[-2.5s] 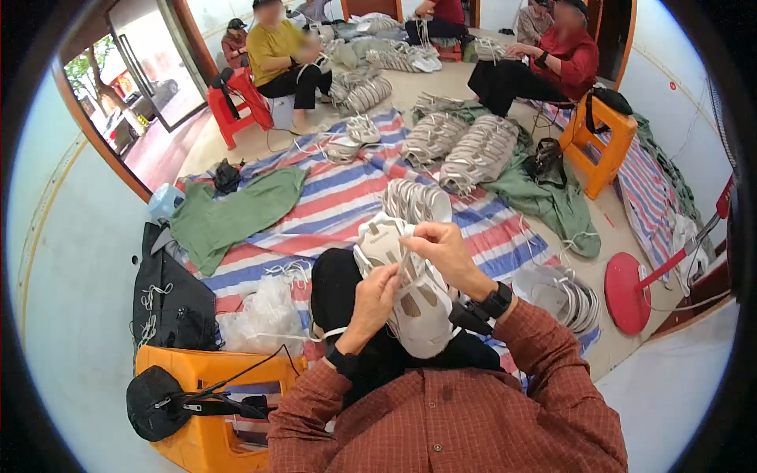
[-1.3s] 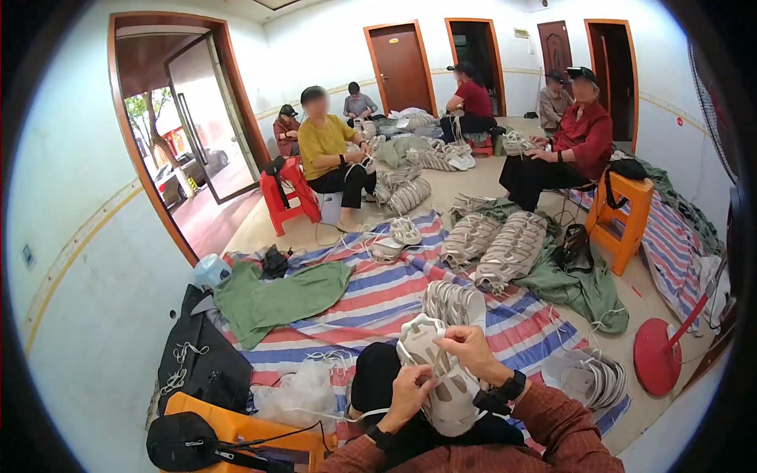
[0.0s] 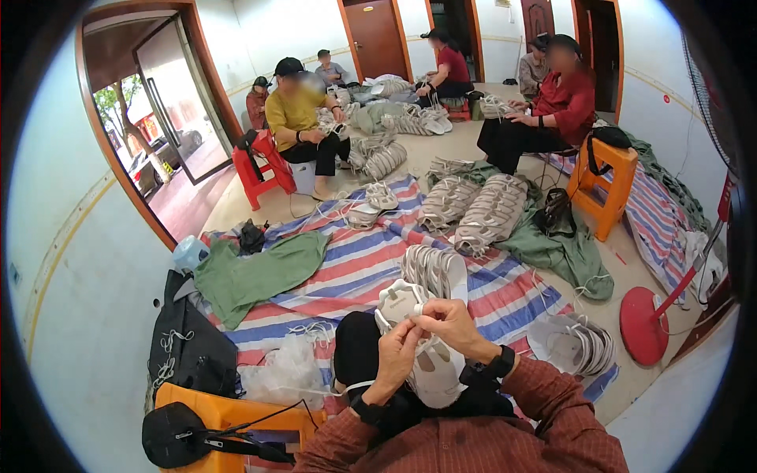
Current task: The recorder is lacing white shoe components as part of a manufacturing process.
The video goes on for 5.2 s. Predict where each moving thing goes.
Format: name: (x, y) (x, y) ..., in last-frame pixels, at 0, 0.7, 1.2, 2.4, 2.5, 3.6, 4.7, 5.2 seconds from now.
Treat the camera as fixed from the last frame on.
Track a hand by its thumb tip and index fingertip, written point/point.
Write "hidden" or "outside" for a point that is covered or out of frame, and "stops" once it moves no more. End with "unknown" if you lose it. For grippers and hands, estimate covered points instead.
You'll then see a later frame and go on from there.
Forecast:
left hand: (419, 327)/(423, 322) (420, 329)/(425, 328) (417, 327)/(423, 334) (415, 322)/(424, 326) (415, 322)/(424, 323) (412, 347)/(413, 337) (417, 344)/(414, 334) (416, 346)/(411, 342)
right hand: (418, 319)/(421, 324) (419, 316)/(423, 324) (417, 317)/(419, 325) (423, 321)/(426, 318) (423, 321)/(426, 319) (415, 288)/(419, 293) (416, 275)/(421, 278) (416, 273)/(422, 277)

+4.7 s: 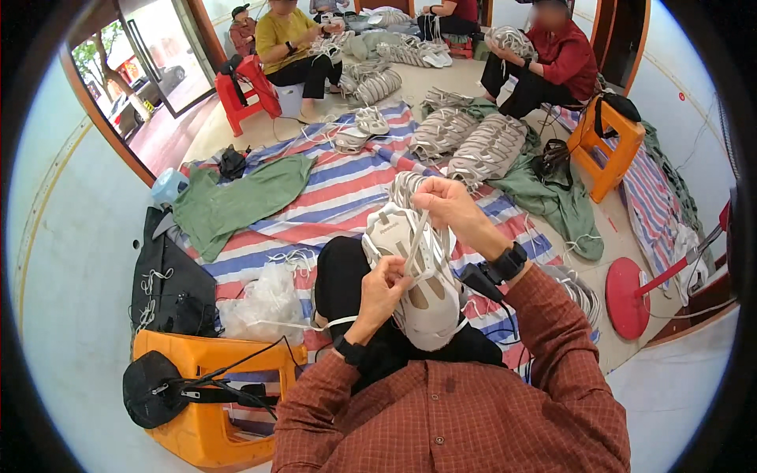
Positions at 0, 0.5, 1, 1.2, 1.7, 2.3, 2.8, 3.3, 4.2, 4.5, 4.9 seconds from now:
flat white shoelace: (418, 240) (419, 241) (415, 244) (414, 243) (418, 242) (414, 242) (396, 266) (399, 269) (451, 239) (494, 229) (529, 236)
right hand: (415, 195)/(421, 200) (415, 194)/(421, 199) (407, 204)/(409, 207) (406, 201)/(410, 207) (413, 200)/(418, 205) (418, 203)/(423, 207) (401, 264)/(393, 250) (396, 265)/(394, 260) (494, 197)/(489, 202) (593, 176)/(587, 179) (647, 202)/(642, 196)

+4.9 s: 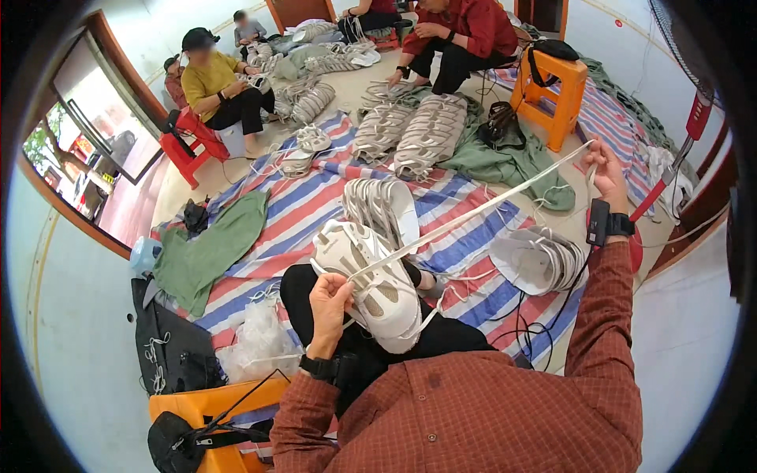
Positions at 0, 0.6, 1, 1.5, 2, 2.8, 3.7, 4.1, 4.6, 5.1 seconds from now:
white and beige shoe upper: (370, 284) (345, 290) stops
flat white shoelace: (471, 214) (351, 289) (352, 305) (377, 284) (347, 304) (355, 292) (343, 302) (299, 279) (283, 238) (258, 191)
left hand: (351, 283)/(345, 283) (338, 295)/(336, 272) (352, 316)/(361, 304) (386, 325)/(390, 327) (348, 316)/(348, 296) (356, 313)/(348, 298) (330, 309)/(330, 302) (208, 278)/(213, 269) (136, 249)/(138, 243) (179, 238)/(181, 232)
right hand: (598, 138)/(591, 133) (366, 304)/(370, 313) (360, 295)/(353, 307) (369, 261)/(342, 252) (354, 306)/(364, 314) (363, 307)/(369, 308) (354, 308)/(358, 303) (393, 287)/(388, 296) (409, 243)/(421, 266) (226, 56)/(226, 127)

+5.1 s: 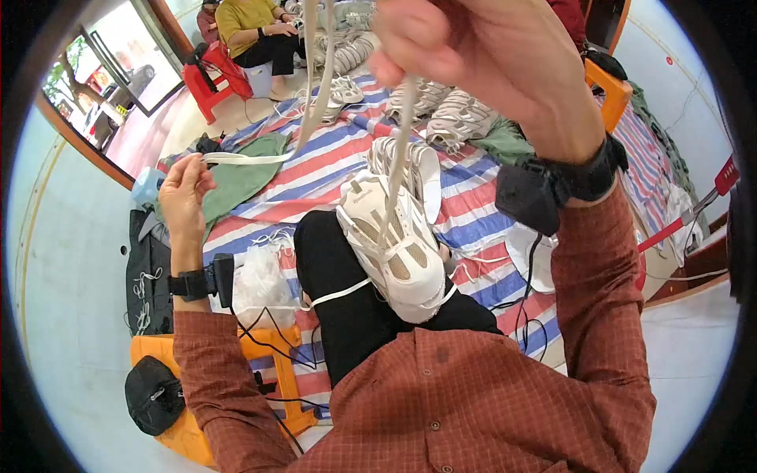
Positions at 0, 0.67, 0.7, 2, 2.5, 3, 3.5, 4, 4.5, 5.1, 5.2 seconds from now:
white and beige shoe upper: (393, 247) (393, 247) (393, 247) (392, 248) (391, 248) (391, 249) (402, 248) (421, 243) (429, 243) (416, 240) (410, 240)
flat white shoelace: (315, 112) (350, 141) (351, 142) (308, 170) (314, 154) (329, 150) (407, 147) (410, 221) (421, 220) (412, 222) (413, 222)
left hand: (195, 161)/(199, 155) (375, 251)/(379, 252) (375, 249)/(379, 250) (380, 239)/(380, 237) (376, 242)/(381, 234) (379, 254)/(384, 240) (380, 251)/(378, 252) (375, 248)/(374, 256) (372, 245)/(371, 255) (376, 251)/(372, 254) (378, 251)/(373, 252)
right hand: outside outside/(321, 42) outside/(316, 31) outside/(211, 83) outside/(213, 69) unknown

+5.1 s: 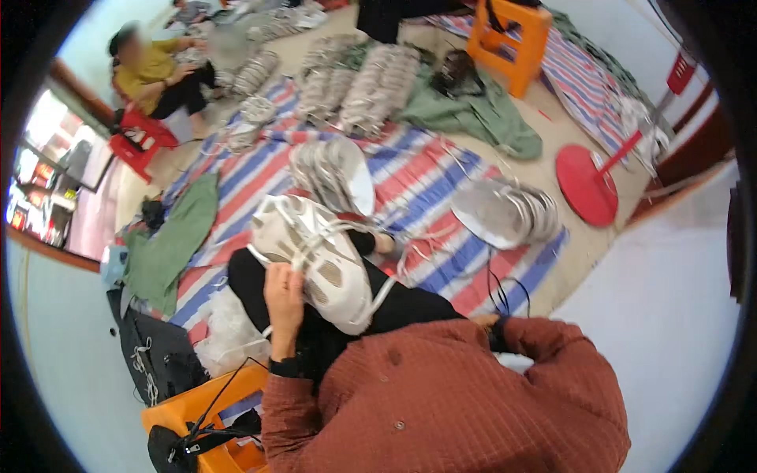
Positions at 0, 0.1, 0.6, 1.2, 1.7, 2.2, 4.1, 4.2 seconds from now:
flat white shoelace: (325, 233) (327, 232) (323, 237) (328, 234) (319, 252) (314, 254) (247, 263) (241, 264)
left hand: (297, 274)/(296, 277) (300, 273)/(296, 275) (304, 272)/(303, 275) (304, 273)/(302, 279) (302, 278)/(303, 281) (307, 285)/(302, 267) (156, 252)/(162, 252) (136, 256)/(142, 255)
right hand: (455, 328)/(456, 330) (454, 327)/(455, 329) (454, 317)/(457, 320) (364, 231)/(359, 218) (329, 259)/(327, 224) (327, 249)/(314, 235) (351, 255)/(357, 255) (352, 255)/(359, 256)

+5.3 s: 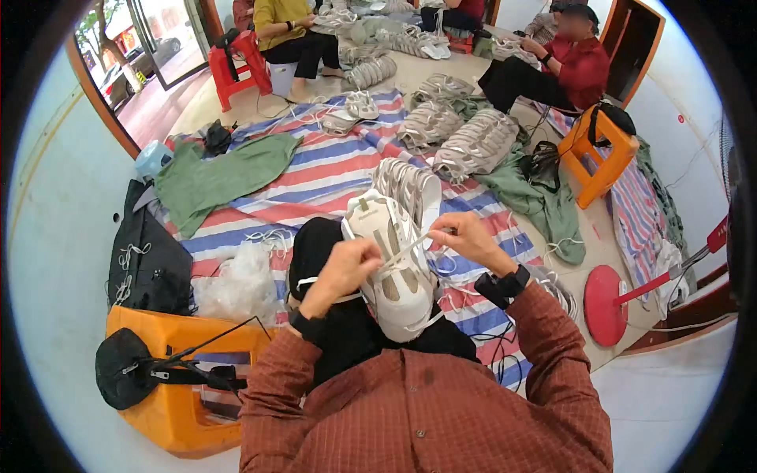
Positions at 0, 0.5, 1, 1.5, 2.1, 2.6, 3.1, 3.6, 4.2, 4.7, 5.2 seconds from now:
flat white shoelace: (406, 250) (457, 249) (502, 265) (518, 278) (527, 291) (429, 279) (405, 272) (403, 273) (402, 271) (405, 265) (404, 255)
left hand: (378, 263)/(375, 256) (409, 263)/(410, 249) (415, 262)/(411, 261) (415, 260)/(408, 260) (416, 265)/(410, 263) (396, 249)/(397, 238) (400, 237)/(400, 229) (400, 258)/(396, 251) (398, 259)/(394, 254) (399, 260)/(399, 254) (402, 271)/(404, 266)
right hand: (433, 236)/(432, 235) (510, 229)/(511, 232) (601, 266)/(600, 267) (627, 298)/(629, 301) (644, 314)/(642, 313) (516, 242)/(511, 224) (418, 262)/(417, 261) (413, 268)/(414, 269) (406, 269)/(411, 268) (413, 270)/(414, 255) (409, 272)/(399, 245)

